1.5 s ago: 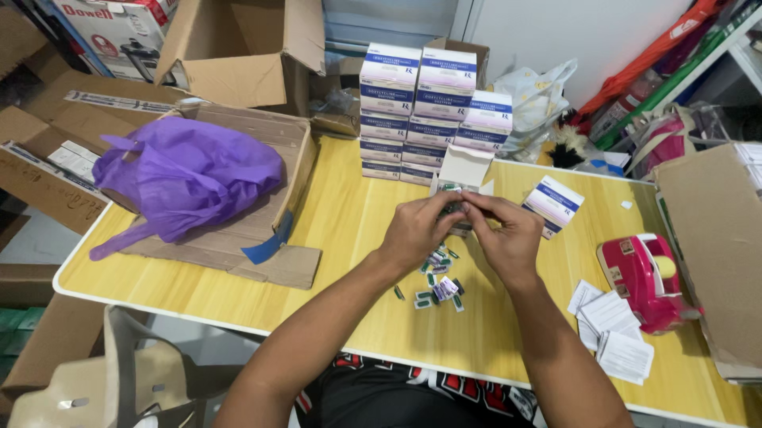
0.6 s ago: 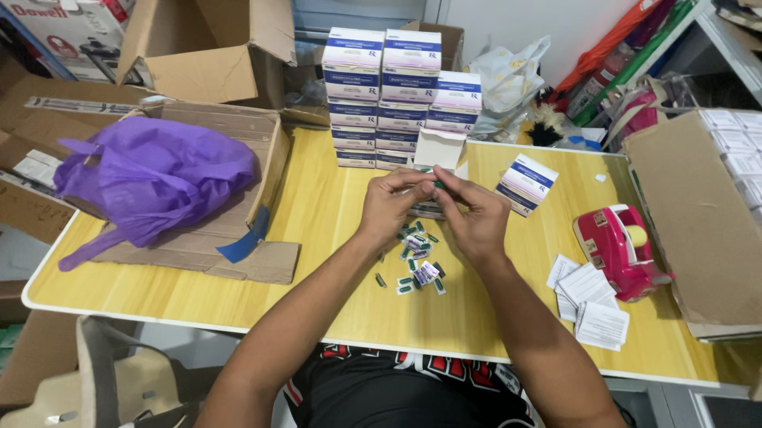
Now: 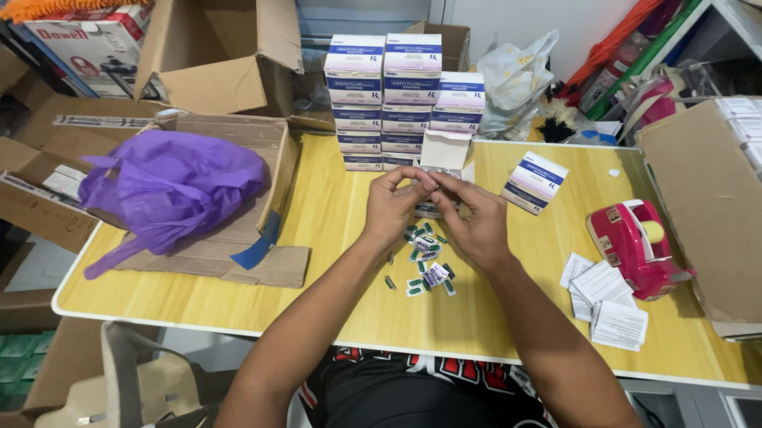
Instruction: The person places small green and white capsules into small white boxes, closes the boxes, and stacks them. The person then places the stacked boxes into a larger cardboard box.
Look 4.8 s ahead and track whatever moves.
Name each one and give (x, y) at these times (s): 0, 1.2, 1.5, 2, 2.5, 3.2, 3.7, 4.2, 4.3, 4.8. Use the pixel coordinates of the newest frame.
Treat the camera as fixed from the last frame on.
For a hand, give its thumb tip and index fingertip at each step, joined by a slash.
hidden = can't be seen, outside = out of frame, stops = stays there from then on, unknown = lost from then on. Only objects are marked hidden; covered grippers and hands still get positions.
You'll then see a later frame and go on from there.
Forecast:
handful of green and white capsules: (426, 182) (455, 179) (437, 187) (437, 187) (437, 187) (437, 187) hidden hidden hidden hidden
few green and white capsules: hidden hidden hidden hidden hidden hidden (435, 258) (452, 241) stops
few green and white capsules: hidden hidden hidden hidden hidden hidden (413, 261) (413, 241) (418, 215) (448, 159)
left hand: (429, 183)/(429, 181) (464, 173)/(460, 157) (425, 190)/(427, 178) (423, 190)/(424, 178) (429, 188)/(428, 163) (415, 262)/(402, 207) (416, 279)/(408, 256) (417, 250)/(413, 238) (424, 222)/(421, 209) (443, 165)/(442, 156)
right hand: (436, 196)/(435, 175) (472, 178)/(471, 165) (457, 192)/(447, 180) (453, 198)/(448, 183) (452, 191)/(450, 175) (462, 228)/(465, 203) (430, 274)/(429, 241) (446, 249)/(445, 234) stops

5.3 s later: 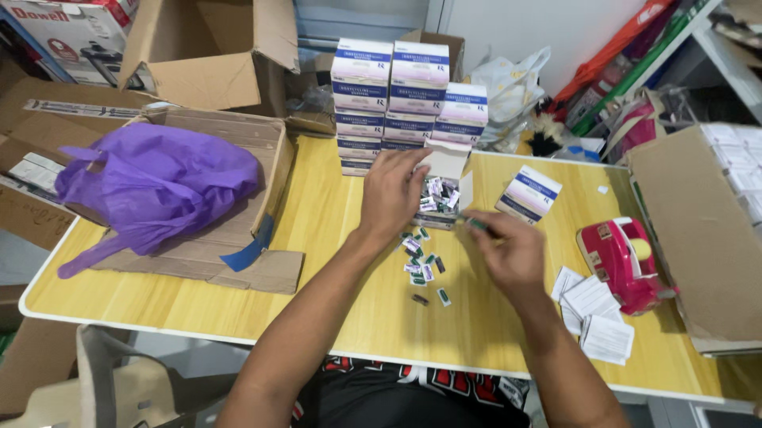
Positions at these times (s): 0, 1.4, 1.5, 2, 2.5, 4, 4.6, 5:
few green and white capsules: (474, 224) (447, 174) (440, 175) (441, 191) hidden hidden hidden hidden
left hand: (428, 165)/(431, 147) (443, 181)/(442, 164) (437, 176)/(435, 163) (425, 176)/(430, 153) (436, 199)/(433, 186) (434, 203)/(427, 179) (429, 191)/(426, 182) (432, 192)/(430, 179)
right hand: (470, 224)/(466, 207) (451, 183)/(452, 164) (449, 181)/(454, 163) (456, 173)/(458, 164) (463, 171)/(475, 165) (459, 197)/(448, 184) (456, 202)/(450, 192) (460, 197)/(451, 188)

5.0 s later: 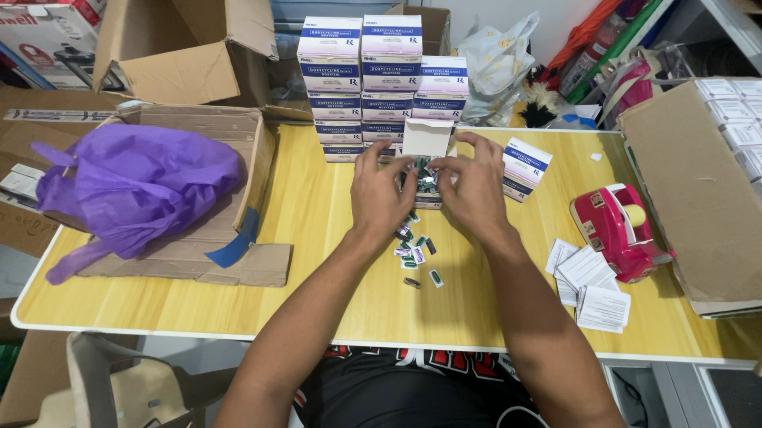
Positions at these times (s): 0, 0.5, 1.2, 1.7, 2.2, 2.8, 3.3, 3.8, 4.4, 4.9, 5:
left hand: (414, 173)/(411, 160) (409, 170)/(405, 152) (410, 165)/(394, 137) (413, 176)/(413, 165) (416, 173)/(415, 167) (412, 169)/(399, 155) (416, 174)/(404, 160) (414, 170)/(407, 153) (397, 155)/(404, 154) (403, 195)/(410, 182) (410, 197)/(411, 183)
right hand: (443, 176)/(433, 167) (446, 172)/(445, 153) (435, 178)/(449, 147) (436, 175)/(435, 165) (429, 174)/(433, 165) (431, 170)/(446, 155) (426, 171)/(436, 162) (428, 171)/(437, 161) (453, 153)/(444, 154) (437, 202)/(436, 184) (438, 201)/(437, 187)

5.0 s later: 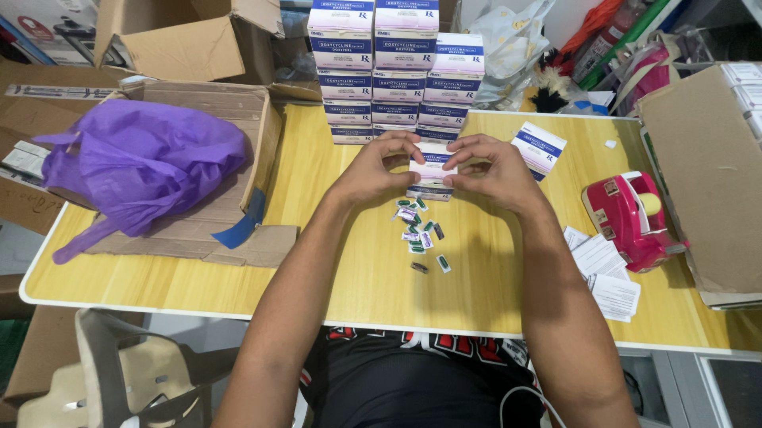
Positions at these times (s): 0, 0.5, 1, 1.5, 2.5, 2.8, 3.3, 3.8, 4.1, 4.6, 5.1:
left hand: (420, 178)/(421, 164) (424, 195)/(420, 182) (421, 191)/(415, 187) (420, 168)/(425, 161) (424, 167)/(426, 153) (426, 168)/(426, 152) (423, 169)/(406, 137) (428, 166)/(406, 137) (427, 163)/(408, 137) stops
right hand: (449, 184)/(448, 168) (445, 200)/(453, 186) (444, 192)/(449, 188) (442, 184)/(442, 172) (447, 172)/(457, 156) (450, 171)/(449, 153) (430, 187)/(440, 171) (434, 186)/(443, 172) (430, 186)/(439, 152) (434, 188)/(444, 165) (435, 178)/(442, 170)

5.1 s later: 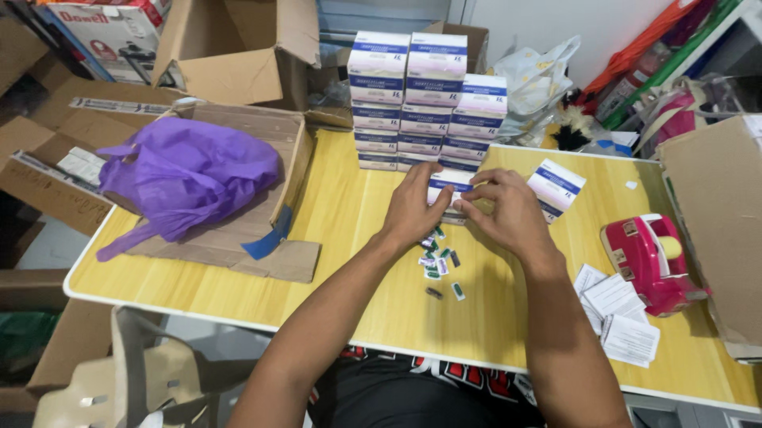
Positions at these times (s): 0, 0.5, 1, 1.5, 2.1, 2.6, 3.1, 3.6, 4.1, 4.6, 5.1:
small white and blue medicine box: (450, 194) (455, 196) (458, 192) (542, 147) (532, 127) stops
small white and blue medicine box: (554, 189) (546, 184) (532, 161) stops
small white and blue medicine box: (437, 58) (437, 58) (437, 58) (437, 58) (436, 65) (448, 103) (472, 199) (479, 203) (490, 203) (482, 208) (481, 211)
left hand: (449, 187)/(437, 168) (452, 188)/(439, 168) (458, 183)/(432, 167) (449, 173)/(443, 171) (387, 114)/(357, 65) (475, 163)/(418, 121) (472, 231)/(476, 176) (477, 230)/(479, 179) (491, 251)/(460, 192) (492, 256)/(469, 192) (487, 254)/(480, 192)
right hand: (459, 206)/(466, 199) (547, 194)/(556, 169) (505, 177)/(520, 147) (549, 172)/(563, 140) (437, 102)/(449, 29) (452, 152)/(460, 115) (483, 213)/(495, 205) (495, 212)/(507, 178) (543, 169)/(559, 159) (502, 194)/(536, 168) (487, 223)/(532, 176)

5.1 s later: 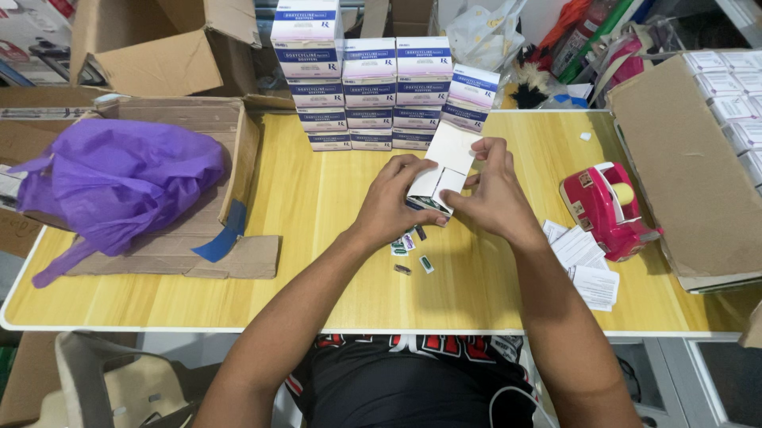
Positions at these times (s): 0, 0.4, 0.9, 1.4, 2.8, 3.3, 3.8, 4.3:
small white and blue medicine box: (437, 184) (439, 188) (432, 181) (425, 166) (429, 171) (429, 163) stops
left hand: (444, 227)/(432, 165) (439, 228)/(435, 177) (437, 220)/(438, 173) (430, 204)/(428, 162) (390, 176)/(392, 150) (394, 171)/(386, 146) (389, 162)/(378, 154) (400, 265)/(399, 226)
right hand: (442, 195)/(481, 143) (441, 206)/(474, 152) (435, 202)/(460, 139) (433, 182)/(454, 131) (471, 175)/(466, 136) (468, 169)/(463, 155) (466, 164)/(470, 146) (419, 257)/(411, 226)

